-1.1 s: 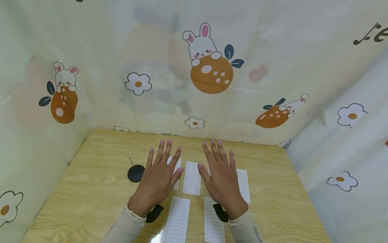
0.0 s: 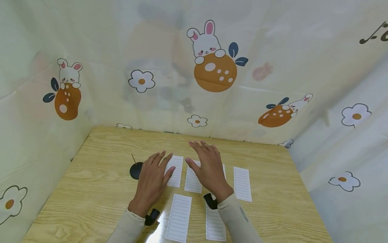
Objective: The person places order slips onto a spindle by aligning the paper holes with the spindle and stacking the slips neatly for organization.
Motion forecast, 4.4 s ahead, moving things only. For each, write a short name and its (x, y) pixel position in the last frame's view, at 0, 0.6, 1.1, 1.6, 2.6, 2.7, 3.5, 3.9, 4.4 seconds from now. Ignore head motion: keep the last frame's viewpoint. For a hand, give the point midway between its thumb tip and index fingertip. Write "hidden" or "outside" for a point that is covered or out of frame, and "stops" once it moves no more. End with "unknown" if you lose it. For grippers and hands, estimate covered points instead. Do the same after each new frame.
left hand: (180, 160) (177, 165) (175, 169) (175, 171) (173, 176) stops
right hand: (194, 151) (188, 152) (187, 154) (185, 155) stops

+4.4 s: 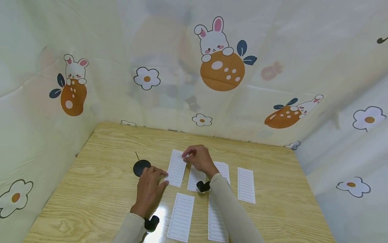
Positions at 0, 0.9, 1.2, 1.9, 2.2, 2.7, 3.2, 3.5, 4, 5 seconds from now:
white lined order slip: (176, 168) (173, 162) (171, 159) (166, 158) (167, 159) (164, 159) (158, 158) (155, 158) (150, 157) (150, 158)
left hand: (175, 177) (174, 171) (171, 167) (166, 164) (166, 164) (159, 160) (150, 155) (147, 152) (142, 147) (141, 148)
right hand: (190, 157) (190, 153) (190, 151) (187, 152) (186, 151) (184, 152) (180, 155) (176, 157) (172, 156) (171, 159)

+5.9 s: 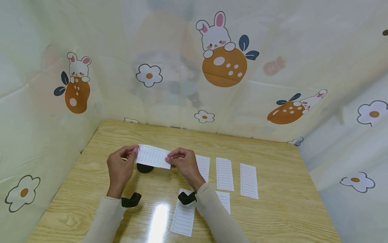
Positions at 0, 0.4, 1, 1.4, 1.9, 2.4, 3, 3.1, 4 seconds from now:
white lined order slip: (153, 157) (154, 158) (155, 161) (155, 163) (156, 165) stops
left hand: (145, 147) (147, 148) (148, 151) (149, 154) (150, 156) (150, 158) (151, 159) stops
right hand: (174, 157) (174, 158) (175, 160) (175, 162) (176, 164) (176, 165) (175, 166) (175, 166) (179, 164)

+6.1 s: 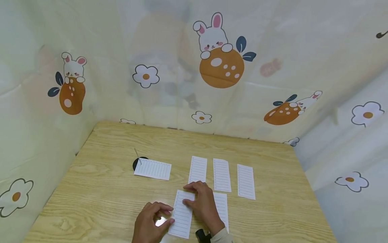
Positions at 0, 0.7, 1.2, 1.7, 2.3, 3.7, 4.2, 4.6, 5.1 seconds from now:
white lined order slip: (181, 214) (181, 214) (182, 214) (182, 214) (184, 212) (170, 195) (165, 190) (162, 183) (157, 174)
left hand: (180, 212) (182, 218) (182, 218) (182, 218) (180, 215) (162, 195) (156, 187) (153, 180) (149, 171)
right hand: (191, 192) (192, 193) (192, 194) (193, 195) (198, 192) (190, 187) (186, 184) (183, 179) (179, 172)

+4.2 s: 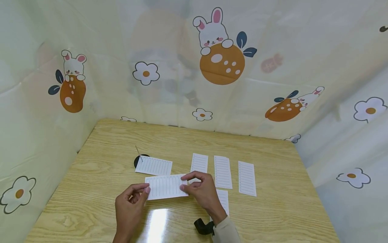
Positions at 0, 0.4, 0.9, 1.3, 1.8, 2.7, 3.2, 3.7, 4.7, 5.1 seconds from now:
white lined order slip: (166, 187) (163, 180) (158, 172) (155, 164) (153, 157) (151, 150) (151, 150) (152, 152) (153, 157) (153, 159)
left hand: (157, 185) (154, 178) (150, 169) (147, 162) (144, 153) (142, 144) (142, 144) (143, 145) (146, 151) (146, 153)
right hand: (187, 182) (184, 176) (180, 169) (177, 162) (174, 156) (170, 150) (171, 151) (171, 152) (173, 156) (173, 158)

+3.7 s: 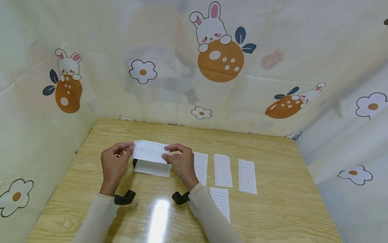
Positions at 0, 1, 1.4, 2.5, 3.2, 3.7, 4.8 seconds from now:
white lined order slip: (151, 152) (152, 157) (152, 159) (153, 163) stops
left hand: (141, 145) (144, 151) (145, 153) (147, 157) (146, 157) (146, 159) (175, 165)
right hand: (170, 151) (172, 156) (172, 158) (172, 162) (173, 163) (177, 160) (192, 154)

